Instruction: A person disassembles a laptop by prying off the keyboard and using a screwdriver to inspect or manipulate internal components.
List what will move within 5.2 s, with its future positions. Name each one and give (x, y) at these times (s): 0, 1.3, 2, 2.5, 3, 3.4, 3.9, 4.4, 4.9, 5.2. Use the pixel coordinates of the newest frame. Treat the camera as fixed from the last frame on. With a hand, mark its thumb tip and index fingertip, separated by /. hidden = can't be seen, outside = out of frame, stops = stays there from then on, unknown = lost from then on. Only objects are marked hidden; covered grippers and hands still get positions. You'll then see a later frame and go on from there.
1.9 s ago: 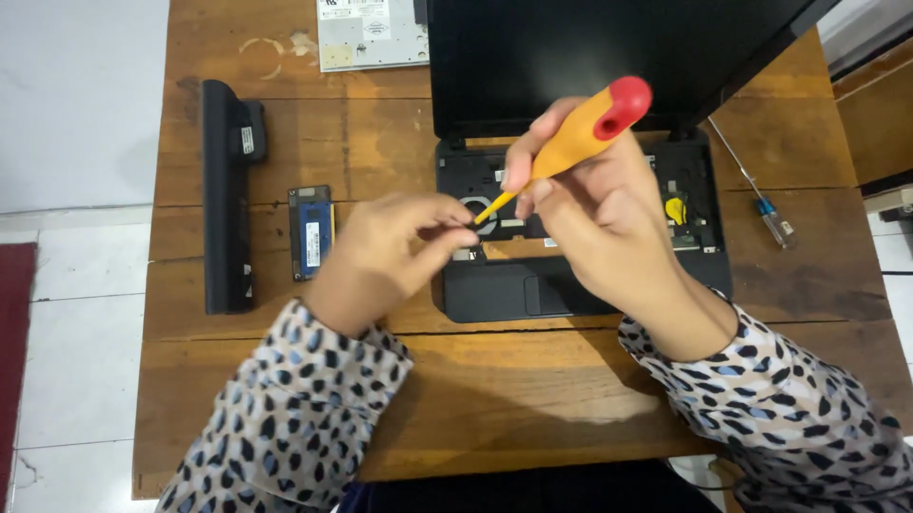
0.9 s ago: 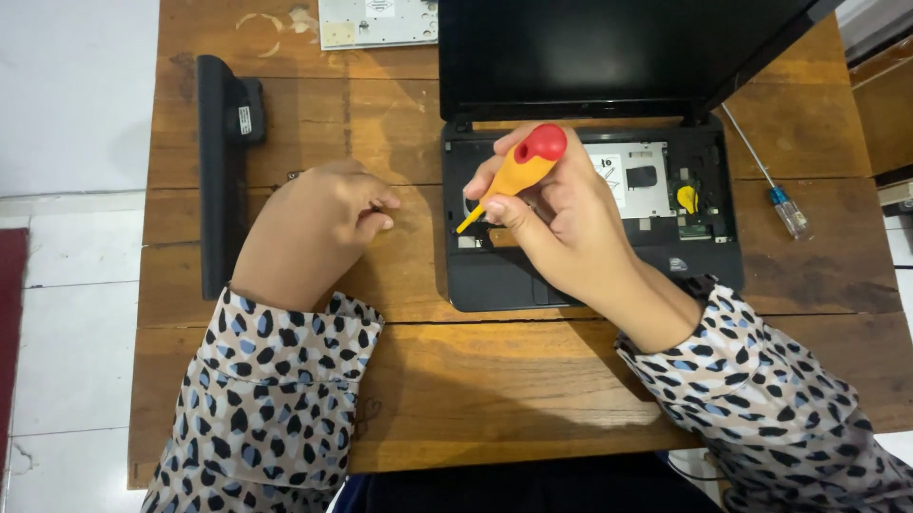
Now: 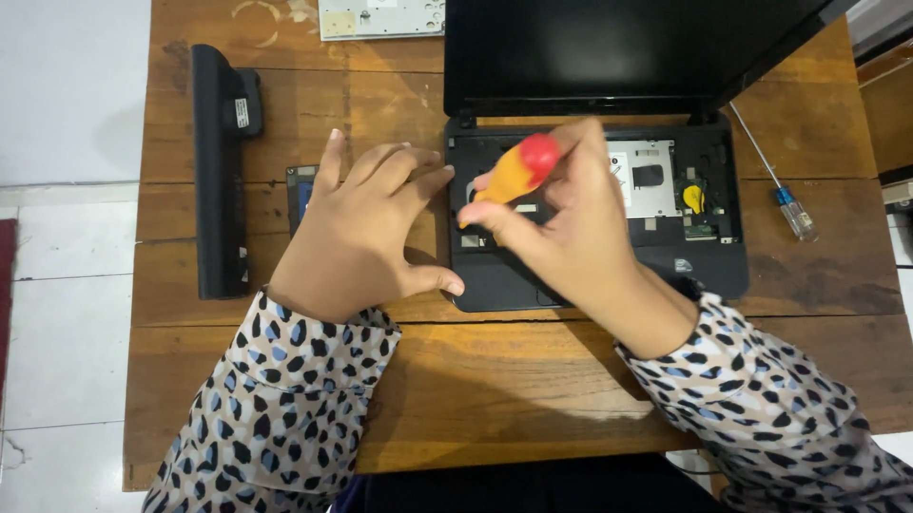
orange screwdriver with red cap: (514, 174) (465, 184) (468, 182) (459, 170) (474, 170) (451, 166) (479, 176) (465, 146) (463, 168) (453, 177)
left hand: (460, 294)/(445, 170) (458, 289)/(453, 170) (462, 290)/(456, 178) (462, 290)/(456, 165) (462, 292)/(457, 179) (459, 291)/(456, 166) (463, 291)/(459, 184) (460, 294)/(449, 171) (462, 293)/(453, 174) (461, 292)/(450, 162)
right hand: (461, 217)/(517, 161) (455, 216)/(420, 143) (434, 216)/(438, 197) (466, 206)/(419, 165) (439, 207)/(447, 195) (460, 202)/(427, 158) (445, 207)/(452, 211) (464, 190)/(425, 152) (446, 205)/(431, 179) (455, 207)/(426, 196)

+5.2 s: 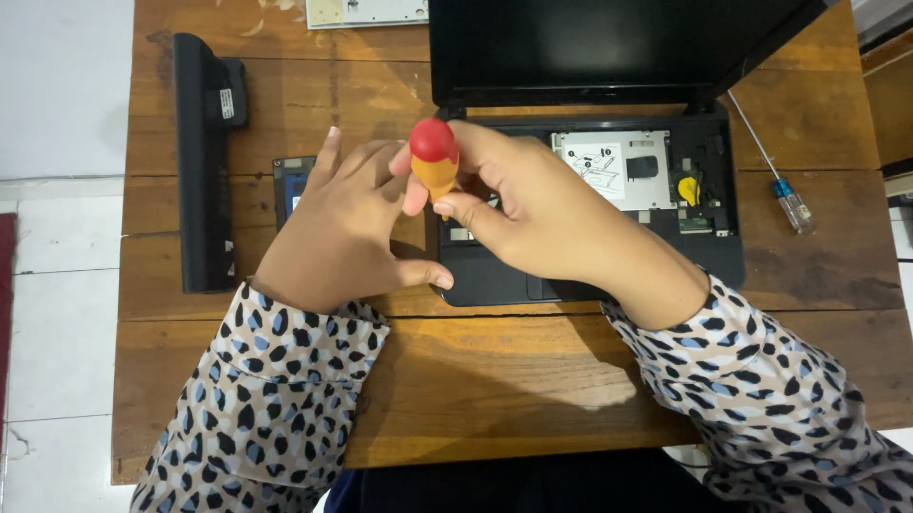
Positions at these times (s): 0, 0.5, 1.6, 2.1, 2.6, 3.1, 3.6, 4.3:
orange screwdriver with red cap: (435, 167) (460, 157) (449, 134) (470, 164) (462, 137) (464, 155) (475, 138) (467, 118)
left hand: (450, 286)/(439, 153) (450, 288)/(443, 175) (450, 287)/(441, 155) (452, 286)/(445, 177) (449, 287)/(439, 174) (449, 288)/(443, 169) (452, 287)/(447, 167) (448, 283)/(439, 162)
right hand: (438, 198)/(408, 187) (423, 197)/(427, 181) (439, 175)/(414, 127) (419, 198)/(441, 199) (454, 177)/(430, 169) (437, 200)/(425, 153) (445, 182)/(443, 176) (450, 163)/(434, 108)

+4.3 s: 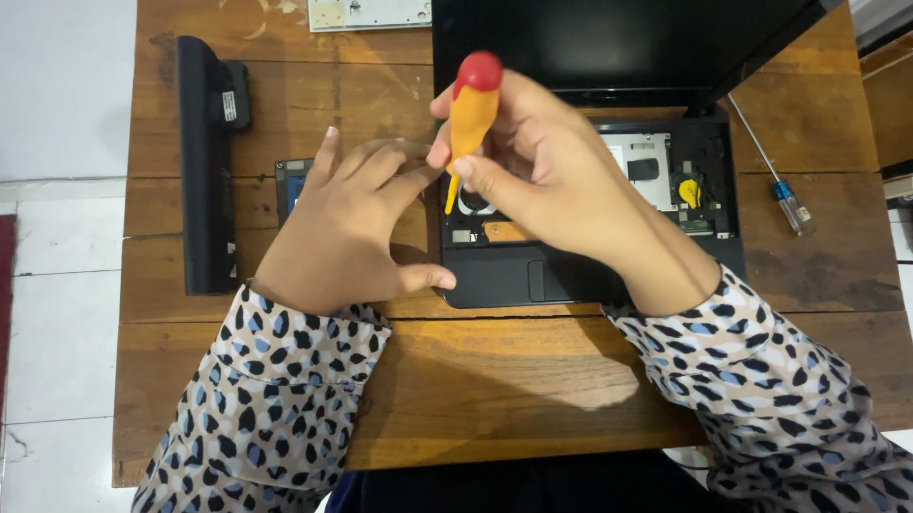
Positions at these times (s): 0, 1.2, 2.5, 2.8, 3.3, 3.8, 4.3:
orange screwdriver with red cap: (469, 121) (652, 110) (540, 143) (530, 159) (579, 154) (562, 126) (579, 156)
left hand: (449, 285)/(441, 164) (383, 194)/(383, 214) (459, 292)/(448, 148) (460, 292)/(451, 150) (463, 292)/(452, 149) (464, 295)/(456, 151) (463, 291)/(462, 153)
right hand: (453, 165)/(437, 111) (612, 137)/(631, 90) (497, 169)/(508, 171) (498, 191)/(521, 133) (533, 174)/(538, 167) (534, 165)/(530, 128) (523, 178)/(540, 176)

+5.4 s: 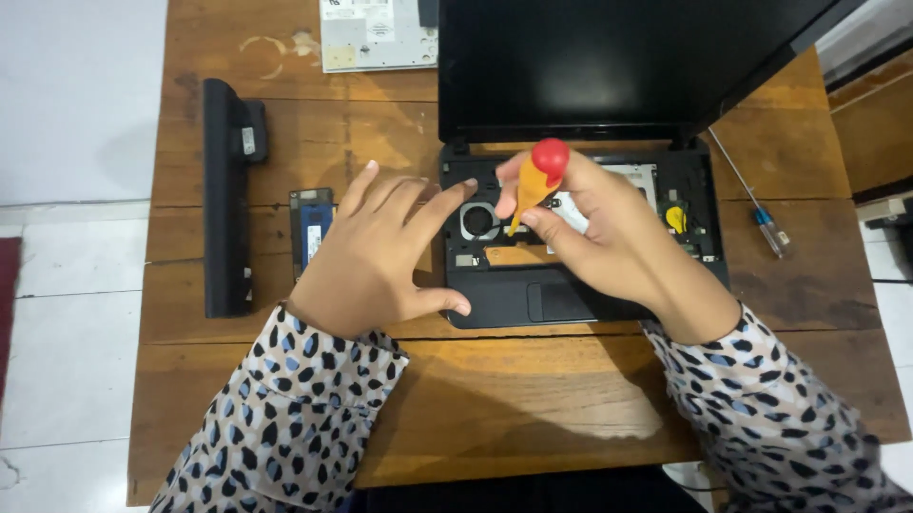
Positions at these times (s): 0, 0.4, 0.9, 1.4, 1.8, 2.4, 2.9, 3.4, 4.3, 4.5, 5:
orange screwdriver with red cap: (536, 181) (551, 190) (554, 173) (534, 171) (557, 180) (551, 161) (552, 164) (556, 170) (559, 176) (551, 178) (551, 166)
left hand: (470, 313)/(466, 187) (468, 312)/(468, 185) (465, 313)/(465, 187) (467, 312)/(465, 186) (467, 313)/(465, 186) (464, 301)/(477, 241) (466, 300)/(474, 245) stops
right hand: (524, 205)/(509, 203) (501, 217)/(519, 214) (530, 212)/(526, 203) (515, 210)/(502, 165) (508, 218)/(524, 207) (530, 197)/(513, 165) (517, 211)/(514, 151) (547, 207)/(530, 191) (511, 214)/(527, 198) (505, 220)/(509, 168) (536, 196)/(518, 195)

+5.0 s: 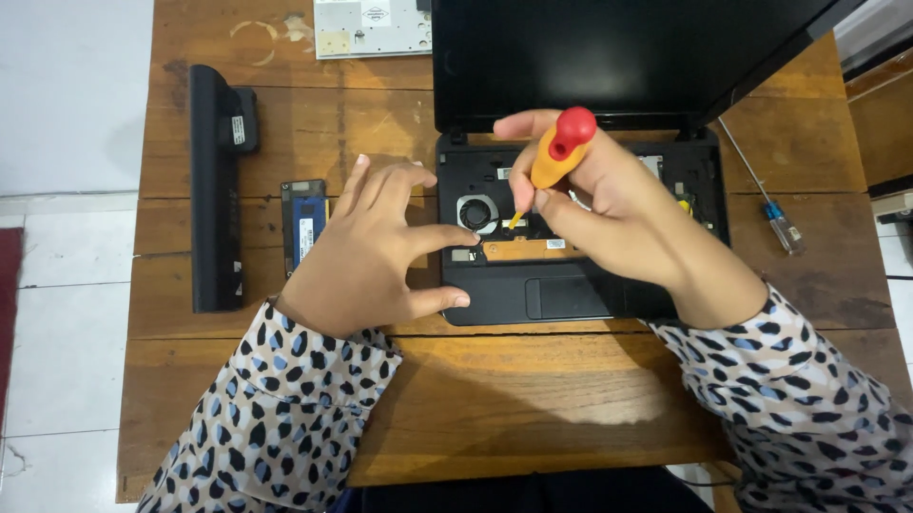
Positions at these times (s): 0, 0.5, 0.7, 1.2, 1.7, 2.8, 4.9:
orange screwdriver with red cap: (553, 160) (591, 154) (598, 159) (763, 136) (756, 133) (711, 173) (700, 163)
left hand: (463, 300)/(471, 242) (494, 264)/(481, 214) (476, 246)/(472, 244) (377, 226)/(388, 230) (378, 233)/(385, 230) (463, 313)/(476, 198) (856, 237)/(859, 224)
right hand: (537, 191)/(518, 189) (555, 189)/(540, 128) (557, 191)/(553, 130) (721, 148)/(758, 95) (711, 152)/(738, 103) (666, 192)/(703, 150) (657, 195)/(670, 150)

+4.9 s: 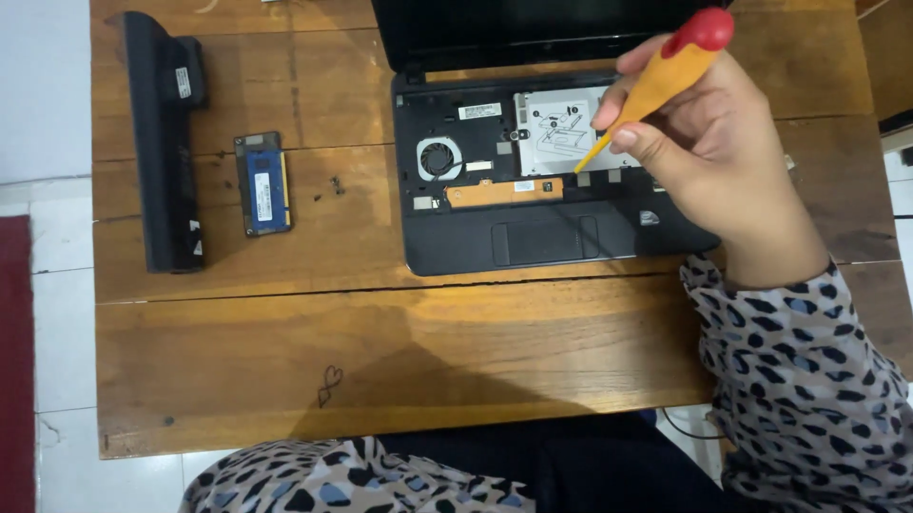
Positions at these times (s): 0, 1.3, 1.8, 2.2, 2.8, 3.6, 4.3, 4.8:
orange screwdriver with red cap: (658, 84) (673, 84) (642, 103) (657, 100) (660, 90) (653, 87) (646, 87) (675, 111)
right hand: (614, 125)/(625, 71) (625, 114)/(631, 92) (601, 140)/(600, 104) (601, 133)/(611, 127) (623, 123)/(615, 102) (624, 115)/(613, 80) (608, 118)/(618, 70) (608, 130)/(637, 121)

